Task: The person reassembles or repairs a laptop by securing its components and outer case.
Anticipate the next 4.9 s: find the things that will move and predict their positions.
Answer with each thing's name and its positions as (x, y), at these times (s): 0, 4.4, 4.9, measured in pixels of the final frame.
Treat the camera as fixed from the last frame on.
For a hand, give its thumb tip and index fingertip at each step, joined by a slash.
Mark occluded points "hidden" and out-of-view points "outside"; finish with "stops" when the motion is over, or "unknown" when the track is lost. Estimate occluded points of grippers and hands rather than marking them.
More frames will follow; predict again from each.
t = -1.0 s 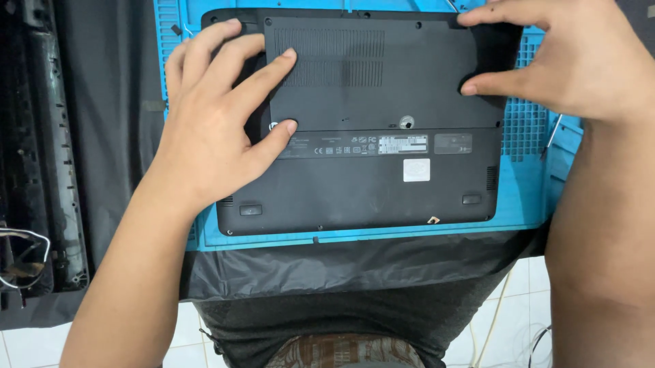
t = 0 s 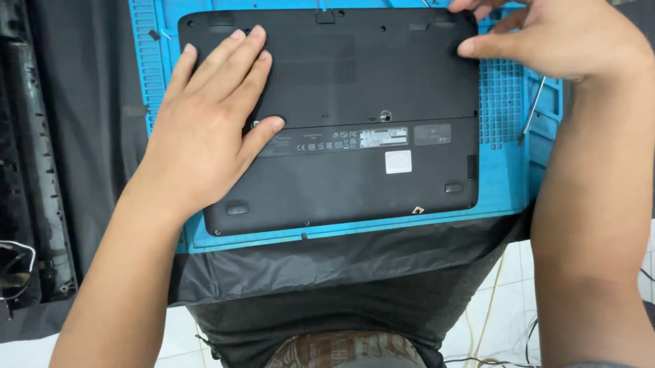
black laptop access panel: (362, 74) (353, 85) (363, 84)
left hand: (278, 123)/(264, 57) (268, 131)/(259, 90) (266, 133)/(264, 87)

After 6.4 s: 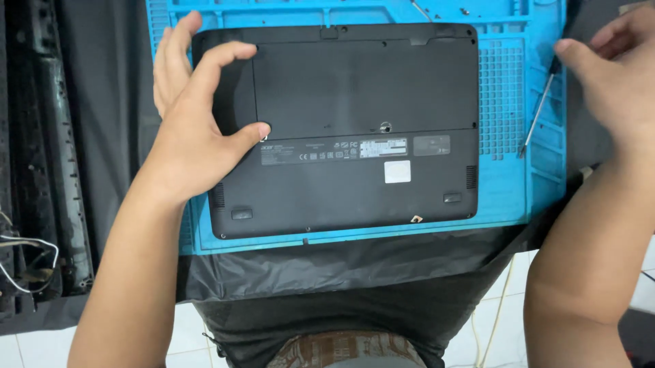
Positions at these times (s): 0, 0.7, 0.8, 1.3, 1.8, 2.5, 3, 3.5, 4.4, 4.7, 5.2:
black screwdriver with blue cap: (553, 74) (540, 74) (549, 61) (609, 55) (632, 43) (515, 120) (513, 124) (515, 136) (549, 87) (558, 73) (315, 69)
tiny black screw: hidden hidden hidden hidden hidden (362, 139) (359, 140) (357, 140) (383, 124) (389, 120) (252, 137)
left hand: (266, 134)/(251, 59) (395, 113)/(403, 78) (433, 48)/(435, 29) outside (448, 61)/(446, 49) (340, 119)/(350, 126) (343, 126)/(348, 132) (343, 125)/(345, 135) (340, 135)/(348, 115) (218, 156)/(226, 102) (226, 186)/(228, 128)
right hand: (578, 59)/(602, 54) (540, 56)/(582, 13) (549, 50)/(599, 1) (626, 38)/outside outside (550, 116)/(572, 113) (553, 121)/(567, 121) (564, 131)/(568, 128) unknown

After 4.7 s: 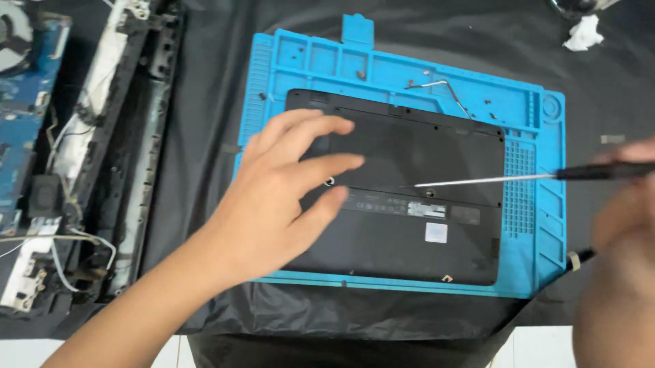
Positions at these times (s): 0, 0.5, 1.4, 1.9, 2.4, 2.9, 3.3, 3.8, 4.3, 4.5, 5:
black screwdriver with blue cap: (563, 175) (421, 144) (399, 153) (393, 150) (368, 165) (364, 162) (370, 169) (366, 163) (412, 149) (414, 150) (390, 154)
tiny black screw: (414, 186) (339, 183) (329, 186) stops
left hand: (347, 196)/(360, 156) (308, 220)/(322, 172) (311, 225)/(319, 180) (309, 223)/(320, 180) (313, 222)/(321, 177) (313, 222)/(328, 168) stops
right hand: (635, 191)/(620, 183) (442, 137)/(483, 59) (426, 150)/(438, 98) (418, 148)/(452, 81) (394, 159)/(400, 111) (401, 158)/(407, 117) (392, 172)/(396, 119) (384, 160)/(388, 111) (421, 143)/(469, 81) (433, 139)/(478, 84) (404, 149)/(429, 105)

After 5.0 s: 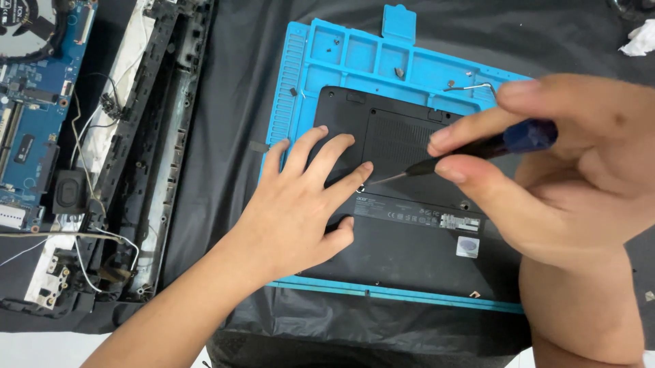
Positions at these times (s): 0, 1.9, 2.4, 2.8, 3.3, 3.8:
black screwdriver with blue cap: (445, 162) outside (627, 105) (632, 104) (616, 106) (631, 101)
tiny black screw: hidden hidden (506, 108) (506, 108) (508, 108) (511, 96)
left hand: (349, 225)/(365, 168) (351, 218)/(370, 170) (346, 218)/(363, 171) (348, 217)/(363, 169) (349, 217)/(363, 170) (368, 218)/(372, 164)
right hand: (459, 157)/(500, 113) outside outside outside outside outside

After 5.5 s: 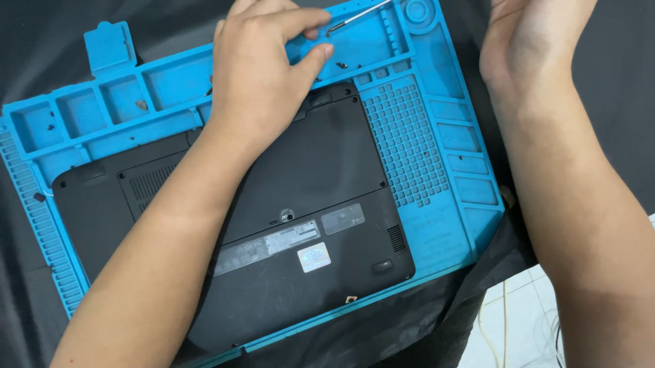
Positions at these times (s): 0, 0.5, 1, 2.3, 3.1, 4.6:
black screwdriver with blue cap: hidden hidden (387, 11) (366, 166) (308, 189) (265, 272)
tiny black screw: hidden (326, 43) (324, 43) (326, 218) (288, 225) (283, 225)
left hand: (320, 52)/(321, 21) (321, 50)/(315, 50) (322, 51)/(313, 56) (242, 279)/(257, 237) (242, 277)/(256, 238) (246, 284)/(245, 217)

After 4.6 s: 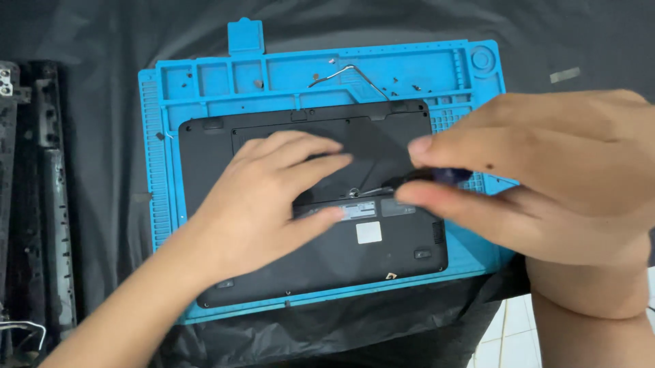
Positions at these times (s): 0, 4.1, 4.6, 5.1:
black screwdriver with blue cap: (407, 182) hidden hidden (477, 96)
left hand: (337, 222)/(347, 169) (360, 146)/(354, 144) (364, 150)/(357, 143) (366, 155)/(361, 146)

